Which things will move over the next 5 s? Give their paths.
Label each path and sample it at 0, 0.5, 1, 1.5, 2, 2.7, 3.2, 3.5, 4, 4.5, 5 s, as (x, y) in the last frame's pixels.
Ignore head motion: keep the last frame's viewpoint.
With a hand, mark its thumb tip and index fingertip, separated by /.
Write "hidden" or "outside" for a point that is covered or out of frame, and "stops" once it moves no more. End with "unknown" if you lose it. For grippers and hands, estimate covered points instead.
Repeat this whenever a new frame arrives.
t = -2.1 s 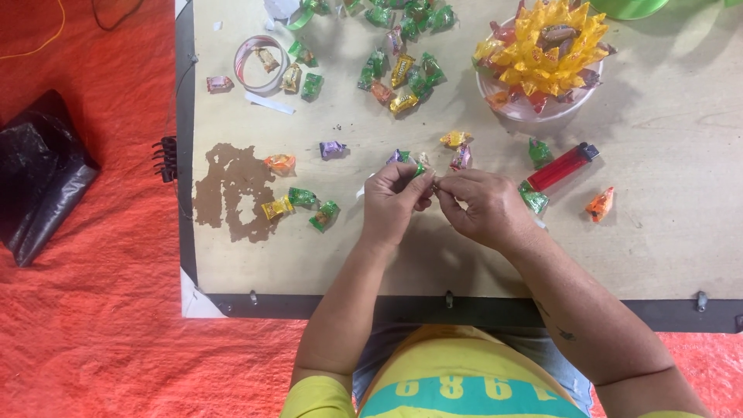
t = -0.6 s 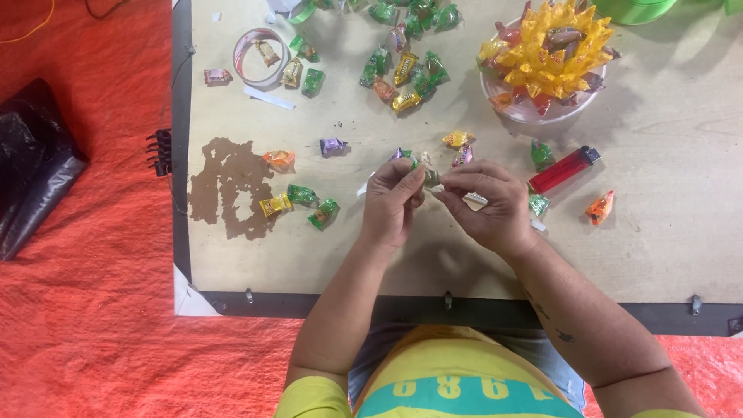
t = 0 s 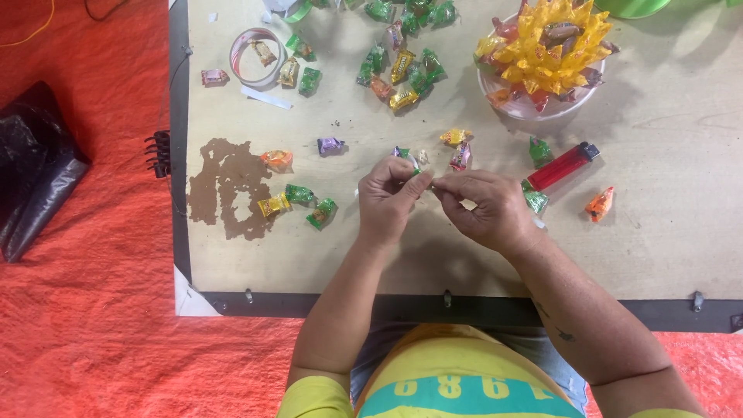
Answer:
green wrapped candy: (426, 179) (434, 183) (433, 181) (437, 169) (439, 173) (436, 173) (443, 172) (444, 178) (451, 181) (452, 179) (429, 167)
left hand: (430, 174)/(416, 185) (438, 179)/(427, 185) (432, 176)/(432, 170) (434, 174)/(430, 162) (448, 180)/(439, 170) (441, 179)/(434, 170) (448, 184)/(440, 171) (454, 191)/(445, 181) (455, 190)/(452, 187) (455, 188)/(454, 188) (419, 169)/(421, 161)
right hand: (444, 184)/(436, 185) (454, 188)/(440, 190) (455, 189)/(447, 186) (445, 177)/(451, 163) (454, 168)/(455, 170) (478, 158)/(474, 166) (452, 172)/(456, 156) (452, 173)/(452, 170) (464, 166)/(459, 174) (466, 165)/(459, 173) (475, 158)/(465, 168)

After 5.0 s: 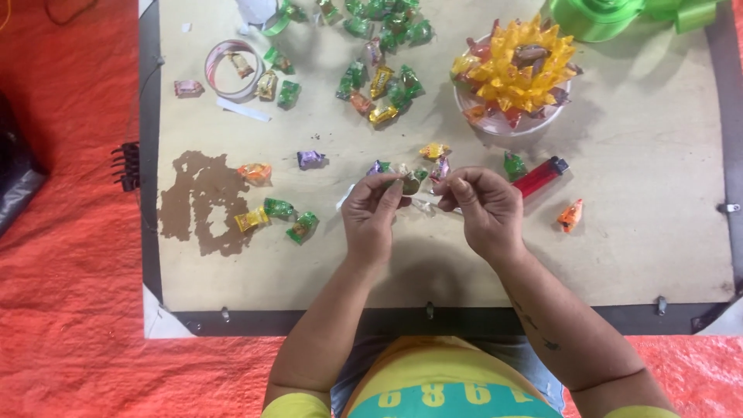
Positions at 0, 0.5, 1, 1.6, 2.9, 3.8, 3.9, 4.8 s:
green wrapped candy: (409, 183) (420, 197) (425, 200) (436, 200) (425, 184) (425, 208) (430, 209) (426, 193)
left hand: (399, 186)/(401, 177) (431, 206)/(416, 194) (436, 208)/(430, 206) (442, 212)/(439, 214) (422, 190)/(421, 182) (446, 204)/(437, 192) (447, 205)/(440, 194) (420, 199)/(425, 177)
right hand: (454, 175)/(444, 185) (428, 190)/(430, 186) (436, 189)/(430, 197) (448, 185)/(442, 194) (442, 182)/(439, 169) (440, 186)/(438, 188) (444, 184)/(439, 187) (457, 177)/(437, 182)

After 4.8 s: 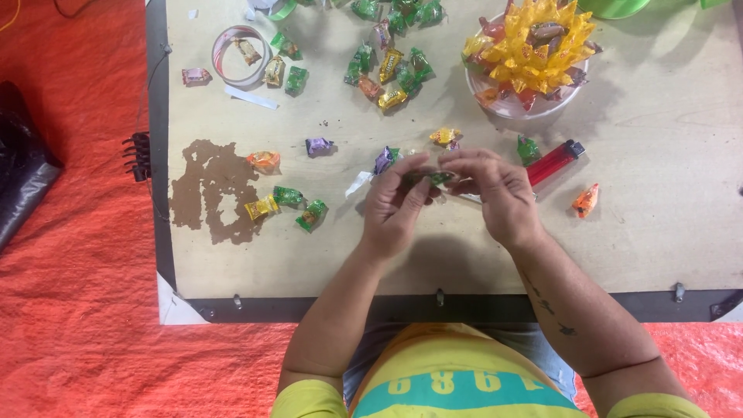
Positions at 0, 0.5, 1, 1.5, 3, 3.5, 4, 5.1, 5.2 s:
green wrapped candy: (433, 178) (424, 176) (423, 169) (430, 171) (444, 179) (427, 187) (419, 190) (415, 195) (419, 196)
left hand: (426, 184)/(431, 161) (431, 187)/(420, 160) (424, 176)/(414, 164) (423, 182)/(422, 167) (456, 184)/(442, 181) (426, 163)/(431, 172) (408, 167)/(412, 184) (409, 165)/(423, 172) (412, 165)/(430, 176)
right hand: (464, 161)/(444, 166) (446, 174)/(449, 170) (432, 185)/(439, 173) (439, 175)/(439, 177) (451, 170)/(452, 164) (439, 172)/(437, 172) (428, 194)/(429, 195) (425, 196)/(432, 186) (426, 195)/(426, 191)

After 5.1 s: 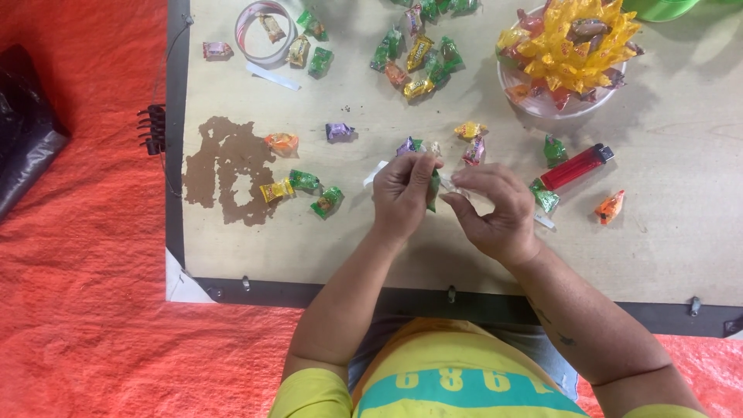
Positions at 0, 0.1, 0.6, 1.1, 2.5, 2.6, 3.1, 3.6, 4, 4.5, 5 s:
green wrapped candy: (433, 189) (436, 191) (450, 181) (446, 184) (460, 170) (459, 170) (446, 158) (447, 159) (453, 167) stops
left hand: (429, 157)/(443, 166) (433, 158)/(449, 171) (476, 188)/(478, 157) (459, 198)/(473, 158) (461, 178)/(465, 164) (458, 177)/(463, 163) (447, 163)/(445, 154) (445, 159)/(447, 166) (449, 167)/(448, 174) (448, 164)/(449, 178) (455, 171)/(452, 176)
right hand: (443, 191)/(451, 181) (444, 190)/(445, 186) (471, 165)/(466, 176) (524, 141)/(513, 156) (470, 158)/(471, 151) (472, 158)/(476, 151) (458, 158)/(452, 155) (461, 162)/(452, 160) (461, 170)/(451, 167) stops

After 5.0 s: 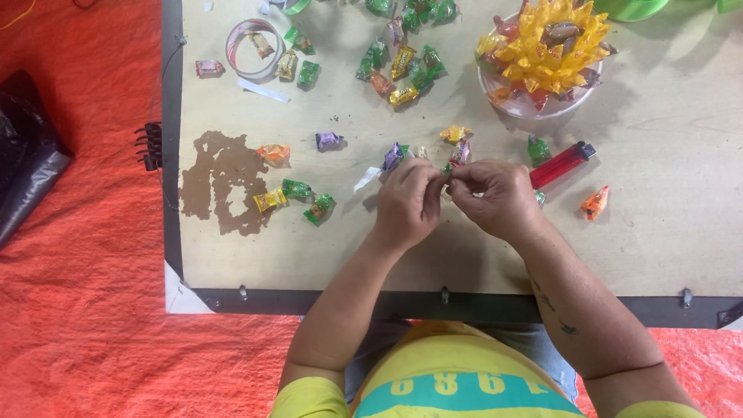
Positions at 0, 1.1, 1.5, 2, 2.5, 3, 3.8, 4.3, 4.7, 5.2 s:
left hand: (445, 176)/(442, 182) (445, 177)/(444, 183) (445, 179)/(446, 183) (448, 180)/(445, 189) (440, 182)/(441, 197) (444, 175)/(447, 173) (457, 177)/(456, 185) (452, 180)/(458, 172) (455, 175)/(453, 162) (441, 168)/(440, 165)
right hand: (456, 179)/(446, 171) (458, 183)/(448, 172) (461, 182)/(448, 173) (456, 188)/(445, 179) (457, 194)/(448, 184) (448, 176)/(450, 165) (467, 165)/(460, 170) (478, 160)/(469, 168) (472, 162)/(457, 168) (437, 174)/(449, 160)

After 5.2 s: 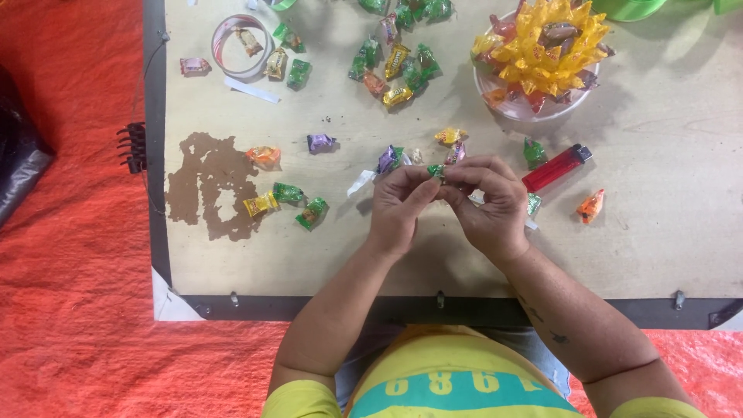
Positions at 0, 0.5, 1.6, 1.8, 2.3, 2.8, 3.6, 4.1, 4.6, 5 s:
green wrapped candy: (437, 174) (447, 197) (433, 175) (430, 176) (444, 172) (443, 175) (444, 167) (447, 166) (444, 162) (439, 167)
left hand: (438, 179)/(437, 175) (445, 184)/(443, 200) (428, 171)/(434, 181) (422, 172)/(429, 186) (438, 176)/(441, 172) (440, 184)/(444, 177) (437, 174)/(441, 165) (443, 177)/(450, 169) (442, 173)/(447, 166) (433, 171)/(438, 158)
right hand: (434, 185)/(446, 170) (482, 144)/(472, 158) (434, 175)/(440, 169) (438, 183)/(437, 176) (449, 172)/(445, 165) (454, 172)/(447, 167) (448, 168)/(444, 164) (453, 172)/(450, 164) (451, 167)/(450, 162) (453, 166)/(447, 163)

